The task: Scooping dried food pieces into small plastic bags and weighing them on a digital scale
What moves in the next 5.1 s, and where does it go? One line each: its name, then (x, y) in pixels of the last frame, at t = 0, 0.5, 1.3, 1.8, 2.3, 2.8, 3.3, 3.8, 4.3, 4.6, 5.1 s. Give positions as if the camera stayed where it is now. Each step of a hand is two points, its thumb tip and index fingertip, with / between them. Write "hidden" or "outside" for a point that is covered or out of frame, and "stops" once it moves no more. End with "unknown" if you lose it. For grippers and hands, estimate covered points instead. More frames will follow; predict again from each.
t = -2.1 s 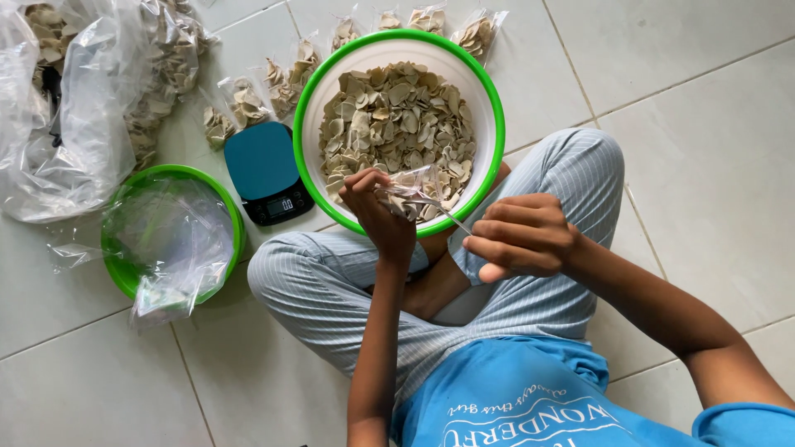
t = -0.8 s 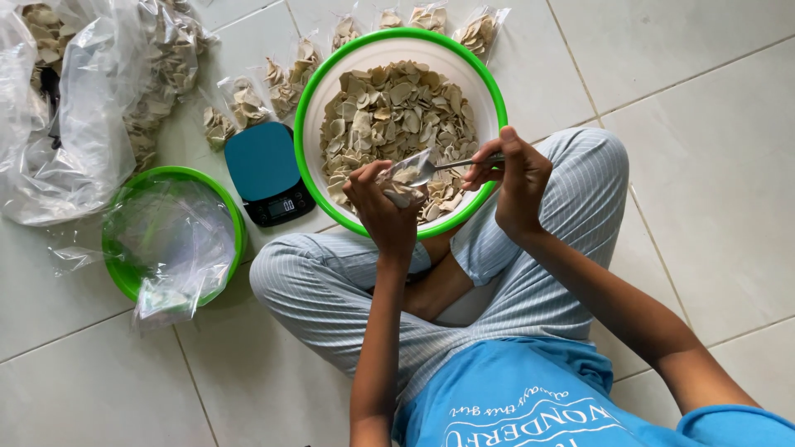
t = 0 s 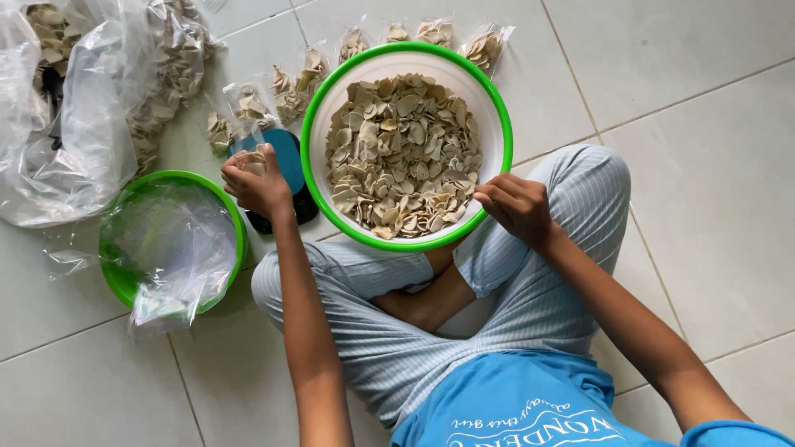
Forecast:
metal spoon: (470, 194) (455, 181) (457, 186) (463, 186) (486, 183) hidden hidden hidden (483, 197) (488, 193) (478, 179)
small clear plastic bag: (253, 159) (261, 164) (263, 171) (270, 170) (344, 67) (522, 59) (512, 83) (514, 74) stops
small clear plastic bag: hidden hidden hidden hidden hidden hidden hidden hidden hidden (178, 232) (159, 199)
left hand: (269, 147)/(243, 159) (274, 159)/(249, 163) (198, 183)/(200, 170) (268, 163)/(255, 161) (329, 67)/(320, 67) (521, 43)/(522, 40) (520, 70)/(508, 60) (284, 121)/(281, 112) (192, 257)/(146, 233) (215, 239)/(174, 239) (183, 210)/(175, 191)
right hand: (475, 195)/(472, 193) (469, 193)/(466, 194) (472, 187)/(474, 191) (471, 189)/(472, 193) (470, 190)/(472, 198) (463, 200)/(472, 208) (462, 208)/(468, 222) (454, 196)/(465, 204) (475, 176)/(482, 187) (502, 152)/(499, 151) (501, 160)/(494, 152)

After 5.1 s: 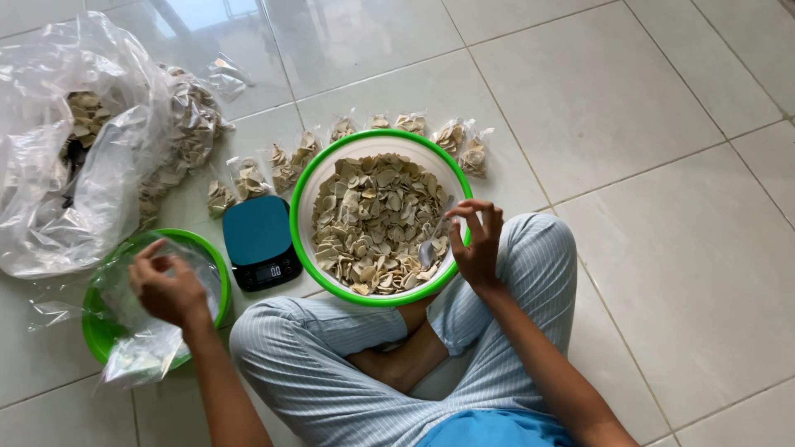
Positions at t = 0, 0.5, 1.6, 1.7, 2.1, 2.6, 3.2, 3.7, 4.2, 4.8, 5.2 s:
metal spoon: (434, 242) (434, 242) (434, 242) (434, 242) (434, 242) (434, 242) (432, 246) (436, 242) (432, 228) (422, 241) (417, 247)
small clear plastic bag: (147, 252) (391, 256) (402, 272) (394, 269) (370, 258) (359, 254) (335, 262) (335, 266) (335, 268) (324, 274) (341, 267)
left hand: (167, 263)/(163, 245) (396, 260)/(395, 242) (398, 246)/(405, 246) (397, 251)/(409, 247) (335, 243)/(367, 240) (321, 242)/(329, 257) (319, 254)/(320, 272) (316, 262)/(317, 279) (316, 264)/(316, 279) (307, 269)/(306, 285) (323, 263)/(323, 279)
right hand: (457, 222)/(450, 216) (392, 263)/(389, 237) (466, 243)/(402, 261) (465, 243)/(396, 250) (395, 283)/(372, 247) (392, 280)/(376, 253) (433, 222)/(435, 223) (454, 220)/(451, 213) (440, 209)/(442, 209) (443, 232)/(441, 238) (429, 244)/(423, 243)

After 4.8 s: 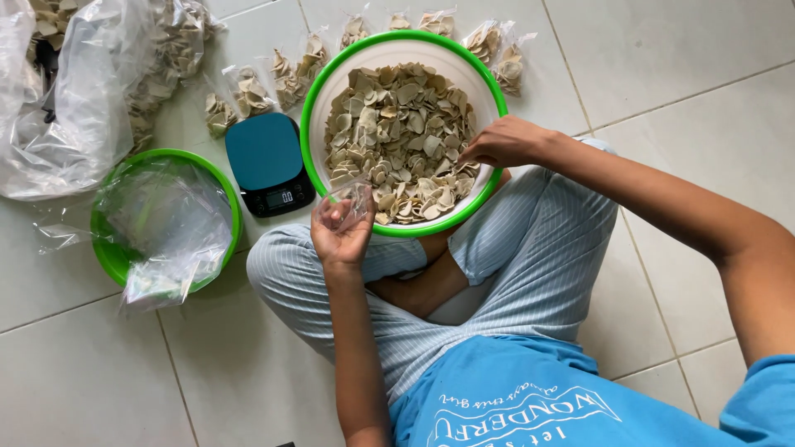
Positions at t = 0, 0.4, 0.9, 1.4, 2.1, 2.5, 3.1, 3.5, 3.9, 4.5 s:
metal spoon: (457, 171) (452, 179) (448, 134) (424, 105) (452, 172) (455, 187) (451, 155) (383, 143) (434, 117) (457, 178)
small clear plastic bag: (345, 205) (363, 197) (370, 177) (381, 173) (367, 176) (369, 175) (369, 175) (368, 177) (362, 176) (359, 173)
left hand: (326, 199)/(326, 216) (343, 192)/(344, 210) (353, 177)/(352, 185) (359, 182)/(377, 168) (354, 178)/(359, 195) (356, 178)/(361, 194) (351, 183)/(360, 187) (354, 177)/(374, 169) (346, 183)/(373, 171) (346, 170)/(356, 170)
right hand: (473, 160)/(471, 167) (459, 174)/(452, 173) (468, 126)/(458, 124) (455, 95)/(450, 100) (466, 168)/(453, 173) (464, 182)/(451, 185) (474, 130)/(457, 139) (402, 125)/(381, 130) (456, 101)/(453, 109) (470, 174)/(453, 178)

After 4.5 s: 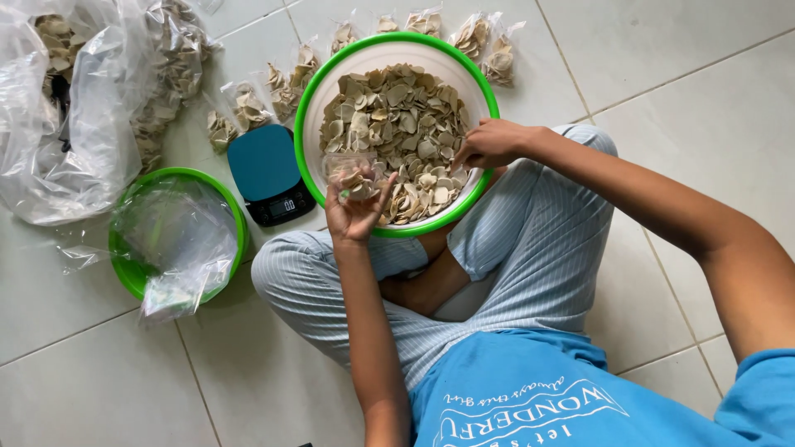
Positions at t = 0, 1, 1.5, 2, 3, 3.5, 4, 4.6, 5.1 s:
metal spoon: (448, 174) (417, 150) (413, 117) (443, 173) (395, 144) (419, 142) (434, 183) (435, 189) (396, 141)
right hand: (464, 169)/(447, 175) (448, 123)/(431, 132) (440, 101)/(428, 108) (463, 166)/(447, 172) (431, 116)/(405, 122) (448, 130)/(435, 130) (456, 180)/(431, 183) (454, 178)/(434, 185) (427, 119)/(401, 129)

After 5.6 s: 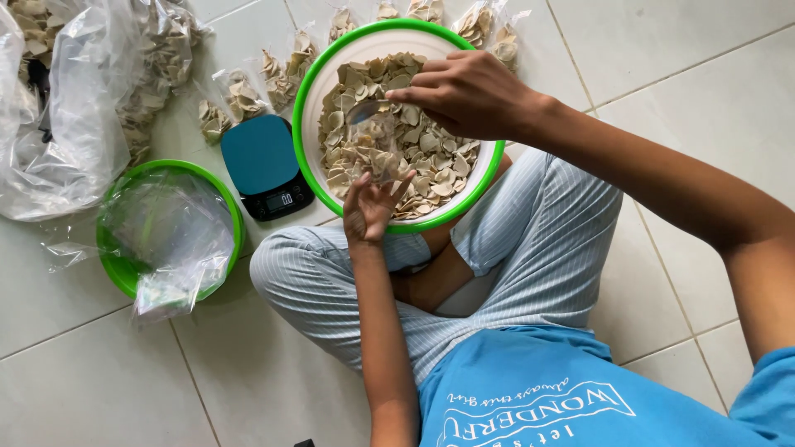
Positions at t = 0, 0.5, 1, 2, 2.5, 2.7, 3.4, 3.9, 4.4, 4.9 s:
metal spoon: (373, 107) (424, 141) (419, 174) (432, 184) (417, 110) (384, 95) (420, 51) (432, 121) (432, 131) (432, 128)
small clear plastic bag: (371, 159) (366, 147) (356, 148) (356, 146) (362, 146) (369, 145) (355, 144) (286, 135) (251, 111) (238, 125)
left hand: (368, 177)/(369, 160) (360, 171)/(362, 161) (351, 171)/(351, 156) (354, 171)/(356, 155) (358, 175)/(357, 157) (365, 175)/(359, 160) (356, 182)/(353, 156) (289, 163)/(282, 136) (242, 129)/(237, 118) (223, 131)/(222, 130)
right hand: (418, 95)/(387, 95) (455, 135)/(446, 136) (449, 169)/(434, 168) (444, 177)/(427, 182) (451, 88)/(429, 95) (416, 65)/(395, 74) (464, 61)/(449, 56) (465, 126)/(451, 120) stops

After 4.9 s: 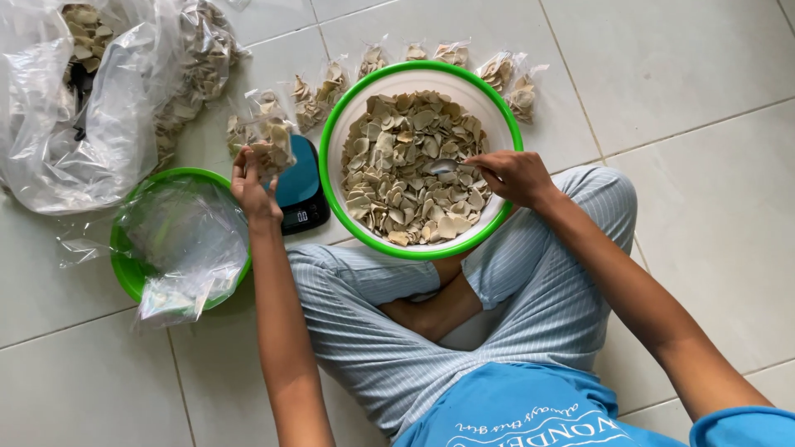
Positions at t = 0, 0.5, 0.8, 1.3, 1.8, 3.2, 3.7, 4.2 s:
metal spoon: (451, 165) (454, 164) (453, 164) (453, 164) (453, 165) (455, 166) (458, 158) (473, 206)
small clear plastic bag: (266, 145) (289, 168) (287, 171) (280, 172) (280, 172) (261, 155) (377, 152) (383, 172)
left hand: (250, 150)/(249, 148) (266, 156)/(266, 158) (261, 165)/(261, 163) (214, 168)/(214, 156) (228, 165)/(229, 155) (279, 160)/(243, 164) (410, 153)/(358, 161) (405, 182)/(350, 156)
right hand: (479, 170)/(469, 164) (481, 169)/(471, 165) (481, 167)/(473, 163) (481, 167)/(472, 162) (480, 168)/(472, 163) (482, 169)/(472, 164) (481, 166)/(477, 161) (486, 200)/(484, 196)

